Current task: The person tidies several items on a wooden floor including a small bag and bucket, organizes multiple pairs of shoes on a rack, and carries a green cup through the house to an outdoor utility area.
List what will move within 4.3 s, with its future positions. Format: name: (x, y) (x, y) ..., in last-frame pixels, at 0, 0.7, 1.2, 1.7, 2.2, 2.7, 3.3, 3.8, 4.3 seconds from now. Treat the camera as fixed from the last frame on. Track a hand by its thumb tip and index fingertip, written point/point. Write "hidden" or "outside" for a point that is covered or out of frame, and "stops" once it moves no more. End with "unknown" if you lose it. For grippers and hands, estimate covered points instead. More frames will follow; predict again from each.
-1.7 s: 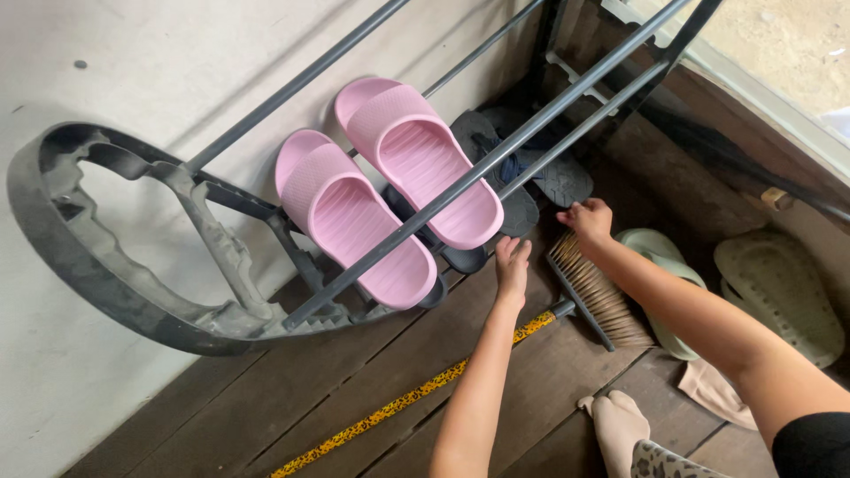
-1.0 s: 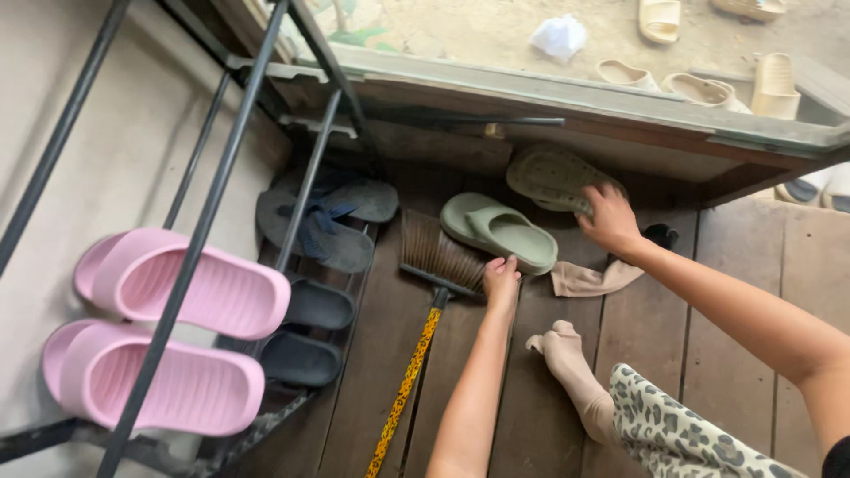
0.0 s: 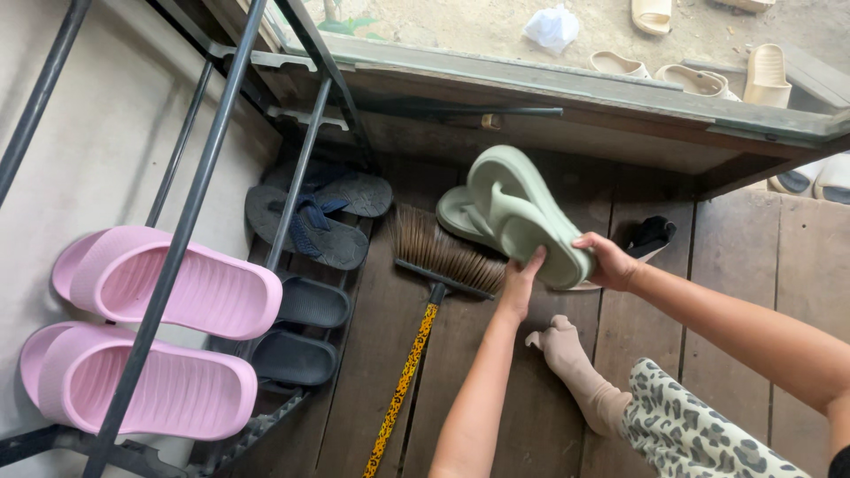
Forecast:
pale green flip-flop: (529, 216) (410, 264) (269, 201) (235, 182) (220, 193) stops
pale green flip-flop: (467, 216) (482, 229) (338, 152) (237, 101) (257, 119) stops
beige and black socks: (640, 246) (640, 246) (640, 246) (640, 246) (640, 246) (516, 255) (243, 351) outside outside
left hand: (535, 251)/(529, 238) (441, 298)/(412, 278) (297, 225)/(260, 220) (258, 196)/(219, 227) (428, 217)/(371, 202) (514, 264)/(496, 226) (313, 385)/(308, 381) outside outside
right hand: (577, 240)/(552, 241) (516, 258)/(510, 222) (399, 195)/(401, 123) (314, 145)/(311, 62) (528, 247)/(530, 233) (511, 259)/(503, 245) (117, 318)/(106, 278) outside outside

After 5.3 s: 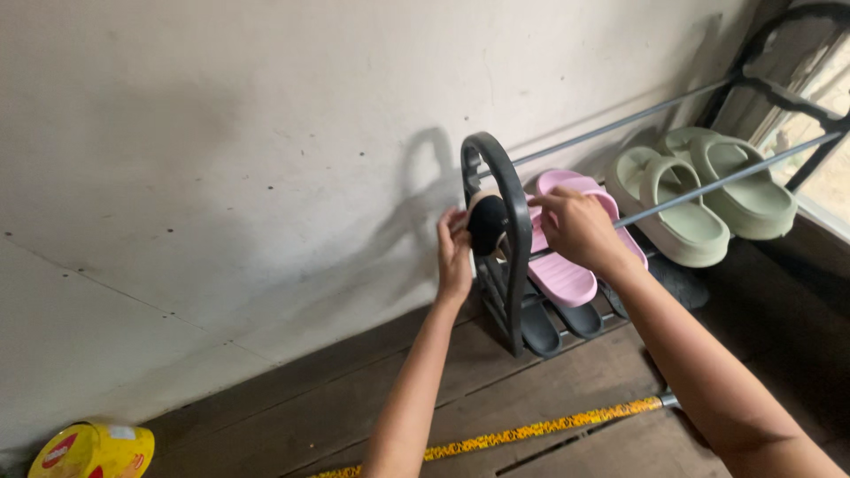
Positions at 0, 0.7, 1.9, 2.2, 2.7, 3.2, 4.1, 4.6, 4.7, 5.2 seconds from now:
beige and black socks: (487, 223) (458, 240) hidden hidden hidden hidden hidden hidden hidden hidden
broom with yellow patterned handle: (485, 442) (492, 434) (411, 462) outside outside outside outside outside outside hidden
left hand: (467, 228)/(455, 206) (514, 405)/(507, 398) outside outside outside outside unknown
right hand: (546, 216)/(532, 205) (586, 420)/(581, 411) (465, 472)/(476, 461) outside outside outside unknown

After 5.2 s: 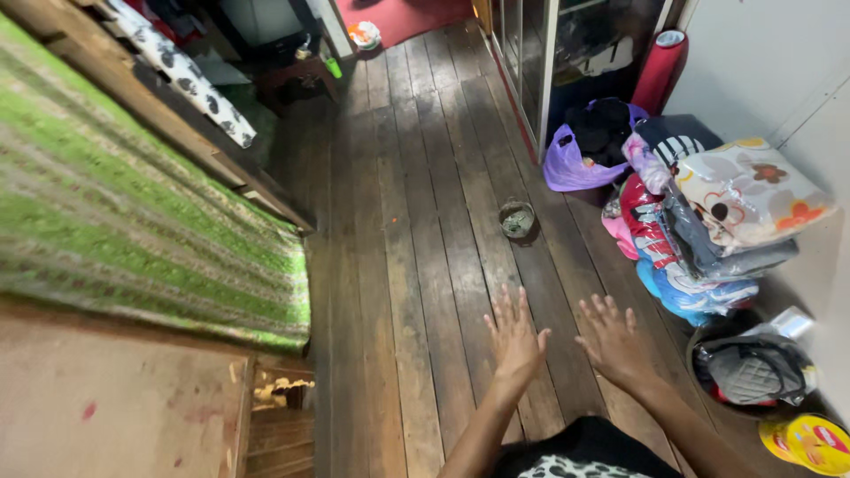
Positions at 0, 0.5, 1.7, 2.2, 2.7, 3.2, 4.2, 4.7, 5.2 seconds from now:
small round metal pot: (518, 222) (518, 222) (521, 232) (525, 224) (501, 138) (489, 95) (378, 44) (324, 32) (286, 31)
left hand: (548, 331)/(519, 289) (533, 206)/(500, 180) (518, 248)/(498, 251) (514, 238)/(506, 241) (474, 139)/(466, 143) (458, 100)/(455, 107) (363, 50)/(363, 62) (305, 44)/(305, 51) (270, 46)/(270, 52)
right hand: (578, 339)/(585, 301) (557, 198)/(552, 166) (525, 214)/(519, 208) (526, 202)/(529, 203) (523, 118)/(524, 123) (514, 70)/(514, 75) (392, 24)/(395, 30) (333, 10)/(338, 17) (292, 13)/(295, 17)

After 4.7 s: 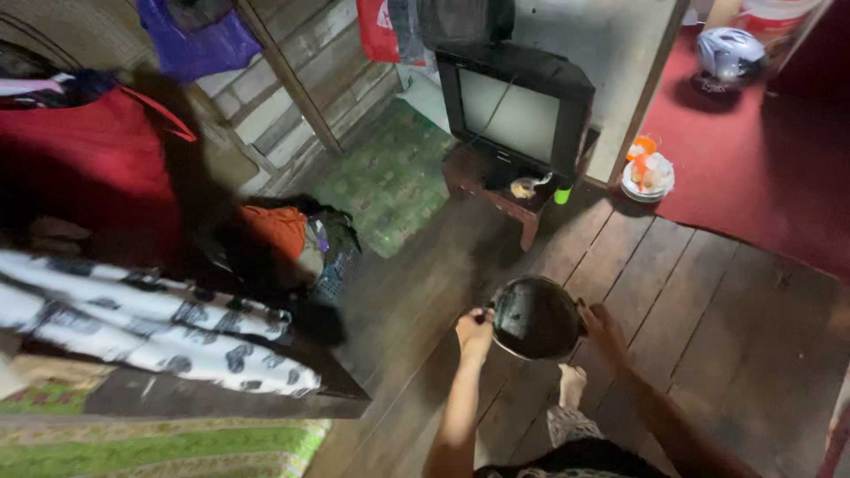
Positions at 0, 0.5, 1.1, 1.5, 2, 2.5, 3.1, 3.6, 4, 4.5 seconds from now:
small round metal pot: (537, 319) (498, 224) (463, 177) (464, 175) (474, 181) (478, 176) (480, 169) (480, 169) hidden hidden
left hand: (490, 311)/(483, 313) (458, 232)/(454, 234) (436, 175)/(435, 179) (444, 169)/(443, 175) (453, 180)/(456, 180) (456, 178)/(459, 172) (460, 162)/(464, 154) (502, 198)/(525, 183) (523, 272)/(558, 262) (625, 284)/(666, 273)
right hand: (582, 304)/(584, 305) (528, 206)/(532, 207) (489, 170)/(495, 177) (487, 171)/(494, 177) (492, 184)/(502, 189) (494, 182)/(503, 184) (471, 182)/(489, 173) (493, 208)/(519, 201) (512, 284)/(542, 285) (608, 299)/(648, 300)

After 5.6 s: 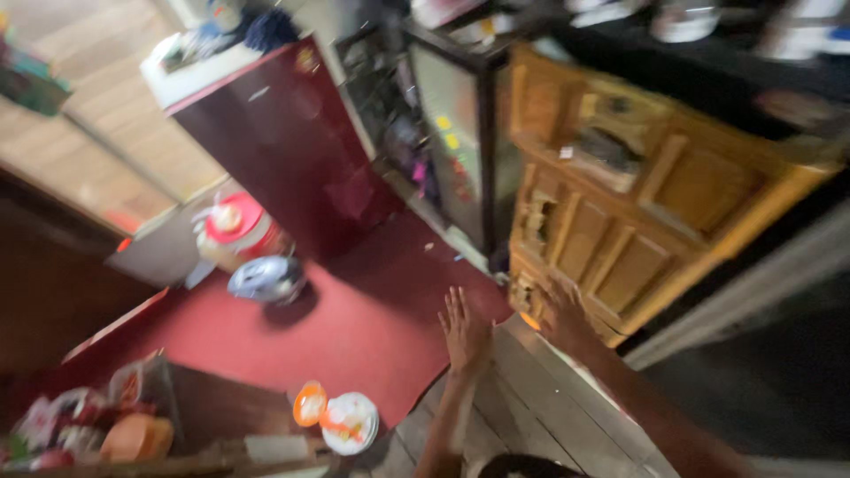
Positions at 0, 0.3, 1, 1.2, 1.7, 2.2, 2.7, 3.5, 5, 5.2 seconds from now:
green plastic cup: hidden hidden outside outside outside outside outside outside (339, 423) (336, 421)
left hand: (492, 321)/(460, 289) (415, 272)/(380, 253) (304, 250)/(267, 252) (282, 266)/(245, 281) (321, 349)/(305, 383) (356, 394)/(349, 423) (349, 466)/outside outside (350, 415)/(338, 449) (345, 413)/(337, 445)
right hand: (536, 317)/(537, 283) (454, 265)/(446, 234) (319, 234)/(296, 216) (292, 249)/(262, 243) (299, 320)/(270, 333) (330, 369)/(315, 384) (342, 429)/(330, 441) outside (341, 409)/(331, 415) (334, 400)/(334, 399)

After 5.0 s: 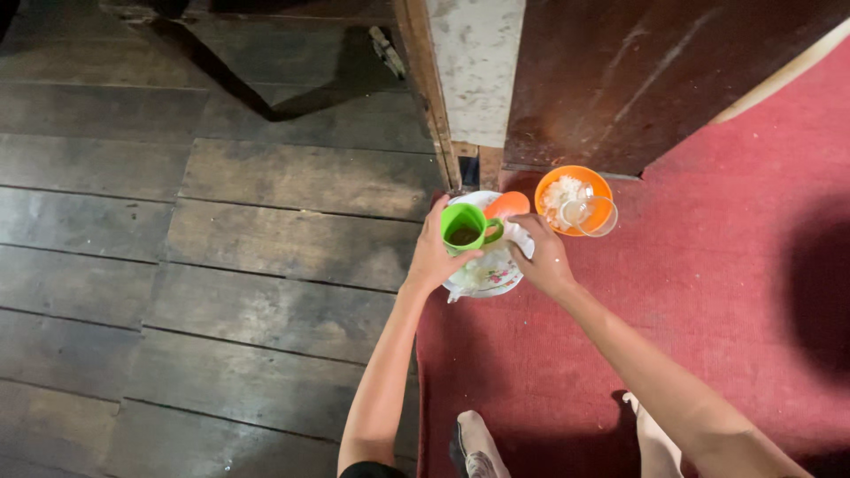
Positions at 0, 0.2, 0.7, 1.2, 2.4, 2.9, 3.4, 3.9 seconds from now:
green plastic cup: (465, 228) (468, 226) (464, 214) (436, 213) (464, 249) (466, 251) (466, 252) (474, 262)
orange bowl with rice and clear glass: (574, 200) (574, 200) (573, 203) (544, 214) (491, 234) (492, 235) (480, 236) (481, 242)
left hand: (481, 254)/(443, 196) (488, 249)/(442, 199) (482, 241)/(459, 215) (458, 236)/(437, 235) (464, 269)/(449, 208) (461, 280)/(437, 219) (430, 207)/(438, 216) (440, 218)/(447, 223)
right hand: (511, 246)/(513, 222) (545, 243)/(549, 244) (573, 211)/(567, 203) (570, 231)/(563, 224) (508, 237)/(508, 216) (512, 245)/(528, 210) (519, 242)/(536, 223) (525, 237)/(524, 228)

